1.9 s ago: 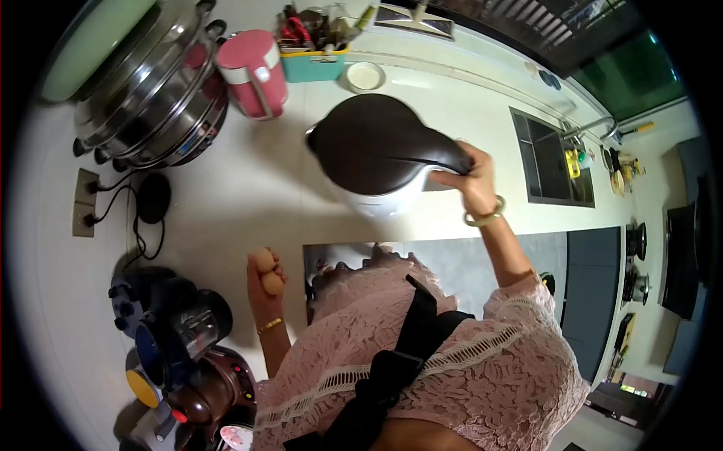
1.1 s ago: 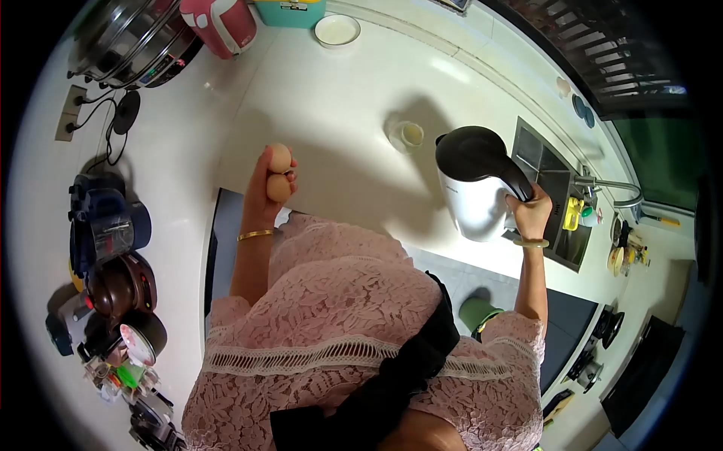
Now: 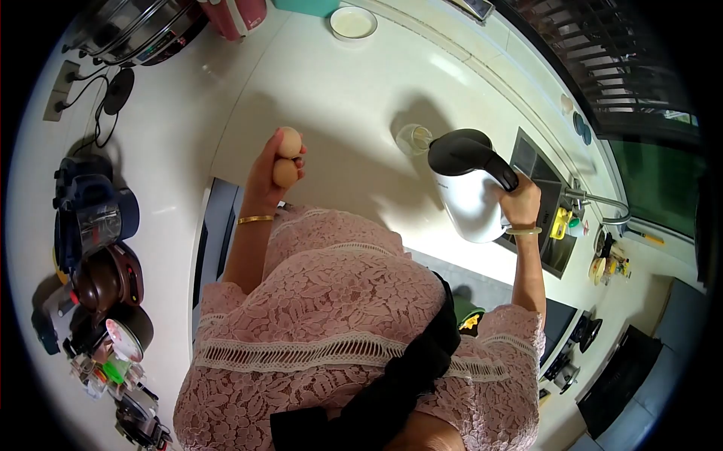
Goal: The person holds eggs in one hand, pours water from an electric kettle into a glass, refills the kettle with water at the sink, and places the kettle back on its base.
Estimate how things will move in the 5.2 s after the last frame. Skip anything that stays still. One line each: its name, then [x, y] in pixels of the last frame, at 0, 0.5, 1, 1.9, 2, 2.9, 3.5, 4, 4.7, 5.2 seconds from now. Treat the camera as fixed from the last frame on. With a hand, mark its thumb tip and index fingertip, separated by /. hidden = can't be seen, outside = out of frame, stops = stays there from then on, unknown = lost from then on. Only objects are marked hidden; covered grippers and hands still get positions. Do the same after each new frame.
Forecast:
white electric kettle with dark lid: [469, 183] [467, 184] [467, 184] [468, 185] [471, 181] [477, 126] [475, 132] stops
two brown eggs: [287, 158] [284, 158] [285, 159] [281, 159] [282, 159] [275, 169] [277, 171] [259, 177] [402, 216] [453, 233]
small clear glass jar: [413, 140] [413, 140] [413, 140] [413, 140] [413, 140] [413, 140] [413, 140] [428, 156] [636, 285] [611, 305]
left hand: [278, 132]/[296, 138] [276, 132]/[295, 139] [275, 132]/[296, 139] [273, 132]/[292, 139] [274, 132]/[292, 139] [266, 141]/[284, 150] [270, 143]/[289, 152] [250, 151]/[271, 159] [399, 191]/[412, 197] [453, 210]/[460, 215]

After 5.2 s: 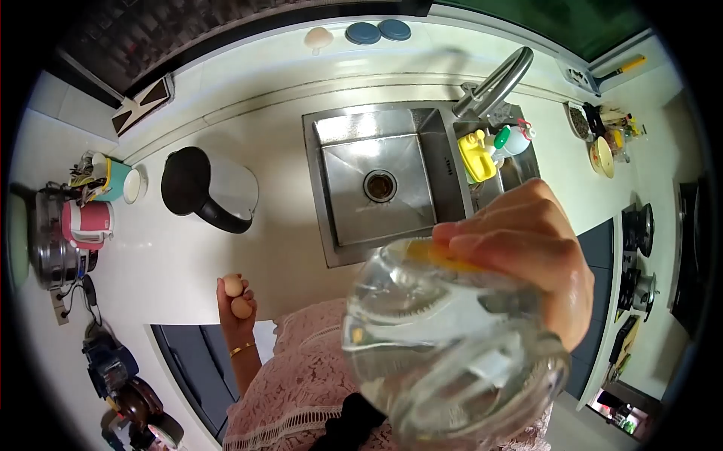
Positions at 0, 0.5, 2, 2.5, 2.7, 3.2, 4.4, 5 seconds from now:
two brown eggs: [237, 297] hidden [253, 292] [257, 285] [257, 282] stops
small clear glass jar: [452, 344] [486, 331] [484, 161] [411, 129] [401, 119] [396, 112] [390, 119] [390, 124]
right hand: [424, 290]/[484, 246] [459, 278]/[517, 214] [451, 232]/[473, 156] [438, 187]/[452, 138] [430, 180]/[445, 136] [423, 169]/[439, 132] [417, 170]/[434, 132] [415, 173]/[433, 136]

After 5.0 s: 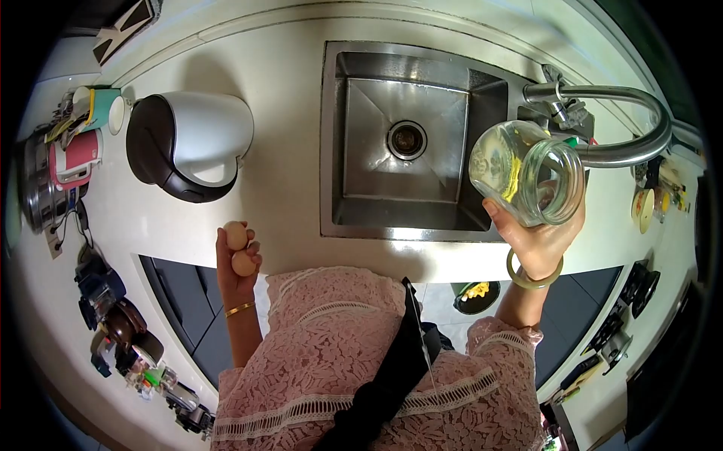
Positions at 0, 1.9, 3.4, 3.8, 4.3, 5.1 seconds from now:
two brown eggs: [239, 249] hidden [231, 255] [222, 279] [213, 313] [204, 332]
small clear glass jar: [526, 174] [522, 185] [382, 163] [296, 182] [285, 181] [290, 176]
right hand: [491, 206]/[541, 155] [486, 210]/[538, 165] [372, 187]/[390, 138] [293, 204]/[288, 168] [280, 205]/[281, 170] [301, 182]/[298, 152]

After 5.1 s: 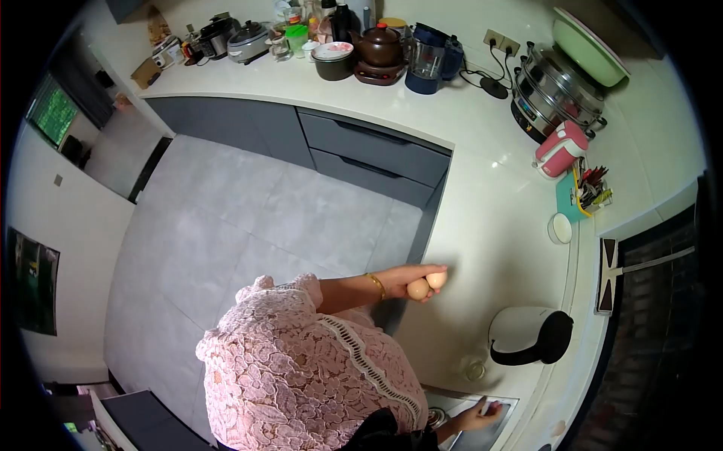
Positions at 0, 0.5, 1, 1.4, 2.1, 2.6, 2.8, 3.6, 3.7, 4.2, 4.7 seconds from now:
two brown eggs: [427, 284] [440, 213] [358, 166] [237, 107] [203, 83] [215, 70] [222, 62] [276, 80] [281, 92] [345, 164] [421, 200]
clear glass mug with handle: hidden hidden hidden hidden [266, 44] [275, 43] [281, 47] [256, 138] [250, 166] [306, 321] [429, 425]
left hand: [446, 265]/[441, 280] [452, 194]/[454, 208] [363, 134]/[374, 145] [230, 92]/[239, 98] [197, 78]/[207, 77] [213, 65]/[221, 66] [222, 57]/[229, 58] [286, 70]/[286, 82] [292, 83]/[290, 96] [364, 158]/[356, 173] [439, 192]/[434, 210]
right hand: [485, 400]/[501, 404] [514, 342]/[510, 335] [366, 145]/[352, 152] [277, 91]/[266, 95] [266, 52]/[266, 55] [270, 50]/[270, 54] [278, 55]/[279, 59] [245, 144]/[244, 149] [240, 172]/[238, 175] [287, 330]/[284, 322] [427, 432]/[417, 437]

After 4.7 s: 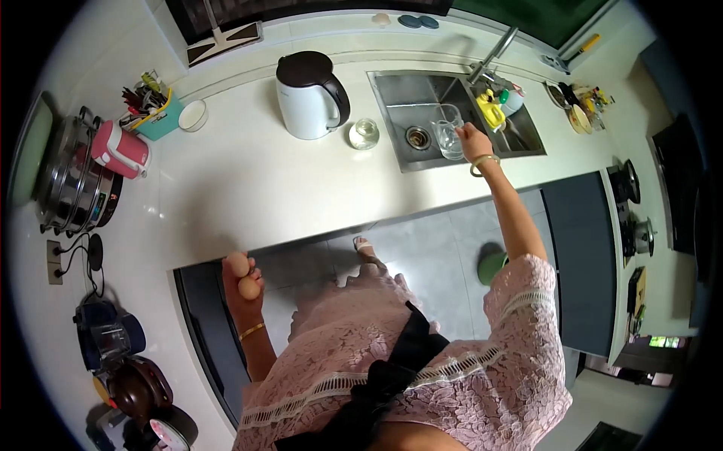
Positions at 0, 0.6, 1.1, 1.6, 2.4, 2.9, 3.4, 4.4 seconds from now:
white electric kettle with dark lid: [310, 96] [310, 96] [310, 96] [310, 96] [307, 89] [300, 80] [301, 81] [305, 84]
two brown eggs: [243, 276] [276, 222] [270, 205] [226, 204] [220, 217] [231, 229] [223, 228] [217, 234]
clear glass mug with handle: [448, 132] [451, 122] [443, 107] [291, 144] [260, 131] stops
left hand: [224, 263]/[244, 256] [250, 213]/[270, 203] [247, 194]/[266, 185] [208, 191]/[227, 187] [201, 206]/[220, 199] [208, 222]/[225, 212] [202, 220]/[219, 212] [197, 226]/[214, 218]
right hand: [456, 130]/[463, 135] [430, 135]/[427, 132] [460, 128]/[458, 137] [311, 159]/[315, 168] [324, 102]/[338, 95] [318, 50]/[314, 43] unknown

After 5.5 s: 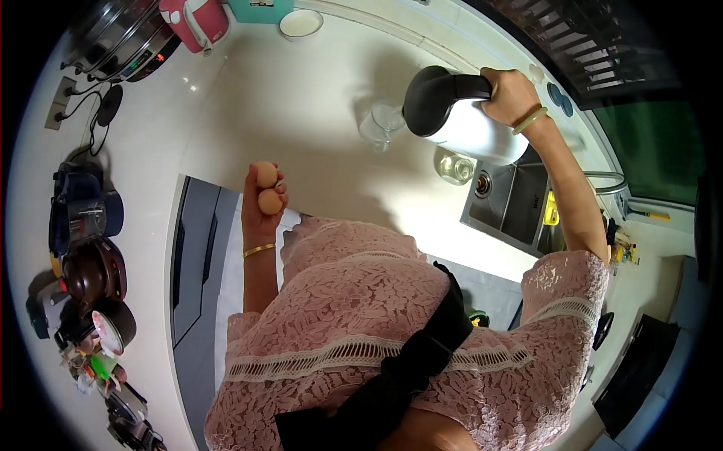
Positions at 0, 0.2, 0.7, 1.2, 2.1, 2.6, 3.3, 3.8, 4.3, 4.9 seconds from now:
white electric kettle with dark lid: [462, 115] [460, 114] [459, 111] [459, 112] [543, 154] [541, 199] [546, 204] [538, 219] [532, 234] [537, 236]
two brown eggs: [268, 188] [267, 187] [267, 177] [264, 175] [325, 191] [419, 221] [493, 190] hidden hidden hidden
left hand: [249, 167]/[275, 167] [250, 165]/[275, 165] [253, 154]/[276, 157] [252, 151]/[273, 156] [307, 167]/[333, 166] [408, 198]/[425, 200] [502, 169]/[500, 177] [526, 213]/[537, 202] [529, 218]/[540, 210] [526, 228]/[537, 221]
right hand: [485, 98]/[484, 86] [487, 101]/[486, 88] [488, 102]/[489, 90] [491, 104]/[492, 92] [570, 172]/[572, 170] [564, 195]/[554, 198] [582, 231]/[564, 231] [574, 237]/[559, 242] [563, 231]/[549, 240] [567, 237]/[551, 246]

